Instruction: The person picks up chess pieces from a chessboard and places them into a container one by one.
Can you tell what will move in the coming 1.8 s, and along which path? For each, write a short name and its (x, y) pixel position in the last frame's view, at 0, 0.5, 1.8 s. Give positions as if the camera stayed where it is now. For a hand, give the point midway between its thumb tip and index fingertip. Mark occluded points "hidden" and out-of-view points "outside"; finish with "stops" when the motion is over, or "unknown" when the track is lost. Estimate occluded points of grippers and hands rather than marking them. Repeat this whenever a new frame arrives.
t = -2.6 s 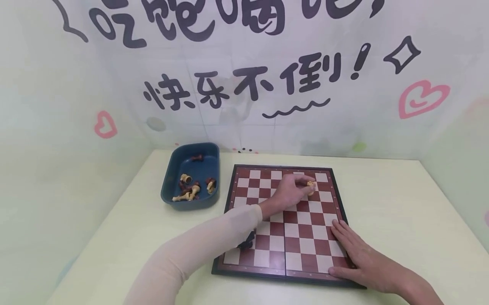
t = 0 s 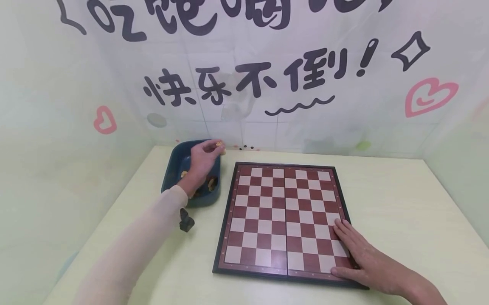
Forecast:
small cream chess piece: (221, 148) (212, 151) (199, 159)
left hand: (217, 144) (208, 147) (192, 153)

